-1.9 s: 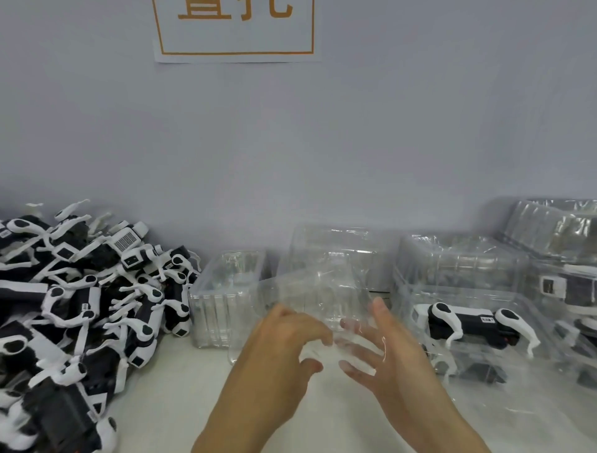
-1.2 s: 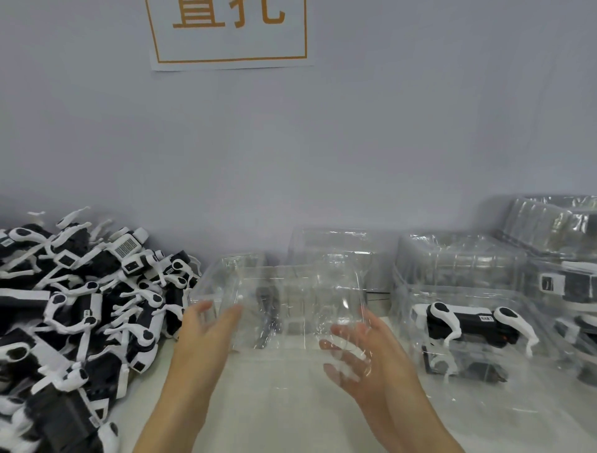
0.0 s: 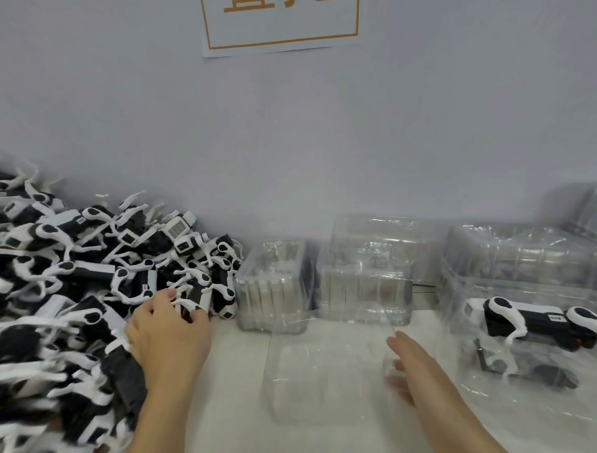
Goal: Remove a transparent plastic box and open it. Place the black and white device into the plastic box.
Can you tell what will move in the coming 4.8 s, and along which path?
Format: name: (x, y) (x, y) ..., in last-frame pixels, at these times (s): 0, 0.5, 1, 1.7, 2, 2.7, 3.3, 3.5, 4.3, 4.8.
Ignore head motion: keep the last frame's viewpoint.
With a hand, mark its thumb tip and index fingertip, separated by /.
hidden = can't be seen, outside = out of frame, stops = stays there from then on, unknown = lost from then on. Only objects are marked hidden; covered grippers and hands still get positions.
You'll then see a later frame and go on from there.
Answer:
transparent plastic box: (331, 372) (331, 372) (331, 372) (331, 372) (331, 372) (331, 372) (331, 372) (331, 372) (327, 381) (327, 383)
black and white robot dog device: (126, 378) (170, 351) (218, 322) (371, 336) (382, 324) (351, 318) (374, 281) (365, 285) (326, 341) (326, 342)
left hand: (193, 313)/(172, 296) (160, 344)/(150, 319) (180, 270)/(182, 258) (334, 273)/(348, 267) (351, 276)/(345, 268) (344, 298)/(333, 282) (305, 311)/(302, 298) (286, 327)/(285, 303) (287, 329)/(285, 321) (290, 317)/(296, 327)
right hand: (387, 336)/(391, 325) (384, 341)/(392, 313) (381, 338)/(378, 302) (354, 332)/(358, 298) (374, 325)/(367, 299) (342, 324)/(350, 299) (373, 295)/(373, 272) (363, 299)/(364, 277) (322, 351)/(314, 327) (320, 354)/(315, 327)

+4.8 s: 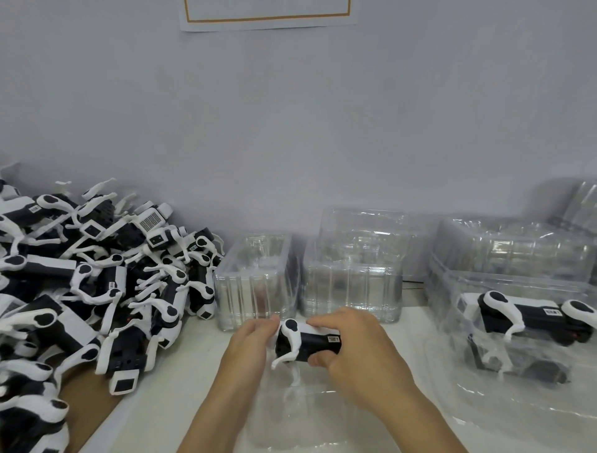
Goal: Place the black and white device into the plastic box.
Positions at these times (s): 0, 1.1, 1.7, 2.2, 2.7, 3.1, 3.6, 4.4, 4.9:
black and white robot dog device: (315, 343) (317, 345) (316, 348) (315, 349) (316, 349) (315, 350) (314, 359) stops
left hand: (275, 316)/(282, 326) (272, 317)/(281, 323) (270, 322)/(282, 328) (270, 323)/(280, 326) (274, 326)/(281, 328) (275, 331)/(282, 327) (274, 354)/(279, 323) (273, 355)/(276, 323) (283, 335)/(278, 320)
right hand: (308, 356)/(303, 326) (319, 359)/(299, 336) (316, 359)/(305, 328) (319, 359)/(304, 334) (327, 358)/(319, 360) (325, 360)/(318, 344) (321, 361)/(303, 334) (282, 363)/(284, 344) (294, 354)/(290, 350)

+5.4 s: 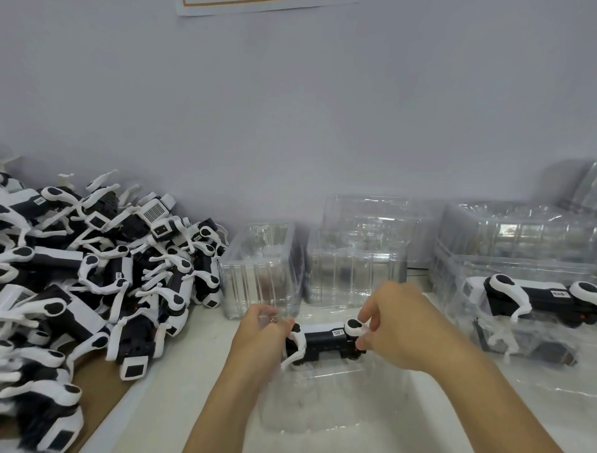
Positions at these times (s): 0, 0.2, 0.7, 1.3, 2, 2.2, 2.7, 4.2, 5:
right hand: (352, 342)/(357, 316) (363, 332)/(358, 317) (365, 329)/(360, 321) (281, 331)/(287, 315) (349, 318)/(323, 303) (358, 316)/(339, 310) (358, 317)/(336, 316) (340, 338)/(308, 348) (293, 333)/(295, 335)

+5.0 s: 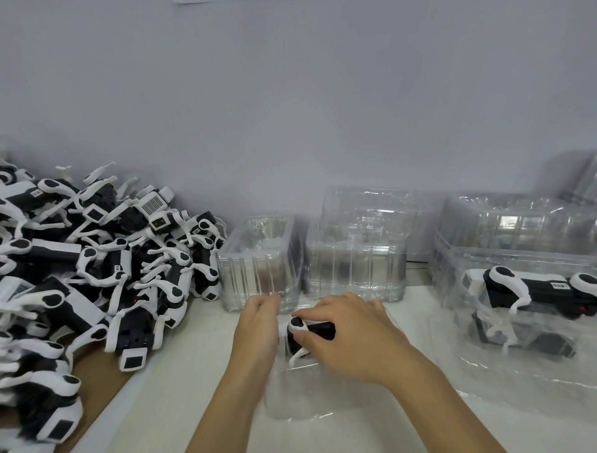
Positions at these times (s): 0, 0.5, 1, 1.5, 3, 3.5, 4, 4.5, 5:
transparent plastic box: (328, 362) (329, 359) (328, 356) (325, 346) (278, 241) (307, 254) (313, 255) (368, 265) (427, 227)
black and white robot dog device: (323, 333) (325, 331) (327, 329) (327, 326) (291, 237) (318, 250) (318, 249) (357, 259) (423, 214)
left hand: (275, 298)/(281, 300) (274, 300)/(281, 299) (356, 335)/(338, 309) (356, 364)/(337, 308) (248, 235)/(287, 237) (287, 249)/(309, 245) (305, 253)/(313, 238) (390, 325)/(359, 233) (344, 219)/(334, 212)
right hand: (291, 325)/(293, 327) (347, 313)/(333, 301) (349, 292)/(331, 291) (370, 252)/(351, 253) (327, 252)/(316, 228) (339, 229)/(335, 196) (374, 223)/(353, 190) (388, 215)/(412, 191) (504, 167)/(496, 165)

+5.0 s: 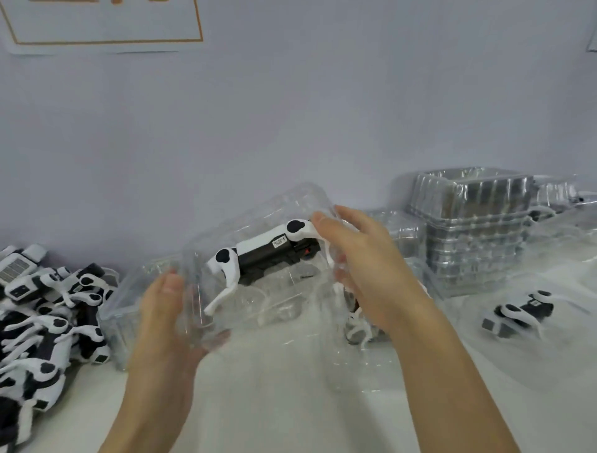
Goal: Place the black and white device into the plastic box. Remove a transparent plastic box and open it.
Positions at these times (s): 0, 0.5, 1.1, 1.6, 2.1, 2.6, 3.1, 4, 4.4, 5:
transparent plastic box: (263, 269) (359, 263) (376, 272) (380, 269) (397, 259) stops
black and white robot dog device: (267, 255) (356, 248) (374, 252) (378, 254) (391, 242) stops
transparent plastic box: (263, 243) (263, 243) (263, 243) (263, 243) (263, 243) (263, 243) (265, 244) (206, 296) (227, 313) hidden
left hand: (187, 276)/(190, 264) (307, 250)/(308, 262) (329, 239)/(333, 256) (320, 259)/(345, 282) (341, 259)/(333, 283) (239, 268)/(231, 249) (255, 236)/(253, 236) (209, 354)/(211, 330) (236, 368)/(231, 345) unknown
right hand: (314, 213)/(324, 204) (414, 209)/(409, 232) (427, 232)/(418, 248) (432, 229)/(422, 250) (443, 206)/(448, 186) (284, 290)/(264, 267) (285, 338)/(261, 324) (287, 310)/(281, 301) (272, 315)/(282, 300) unknown

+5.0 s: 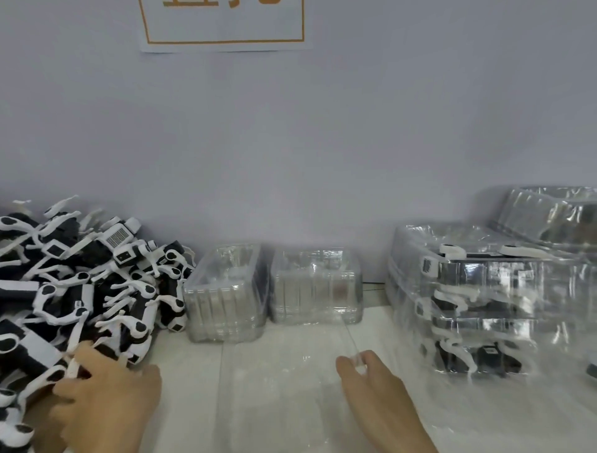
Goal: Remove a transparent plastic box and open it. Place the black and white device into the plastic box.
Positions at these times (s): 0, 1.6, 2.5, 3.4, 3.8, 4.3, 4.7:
black and white robot dog device: hidden hidden (296, 297) (298, 312) (293, 343) (298, 351) (298, 352)

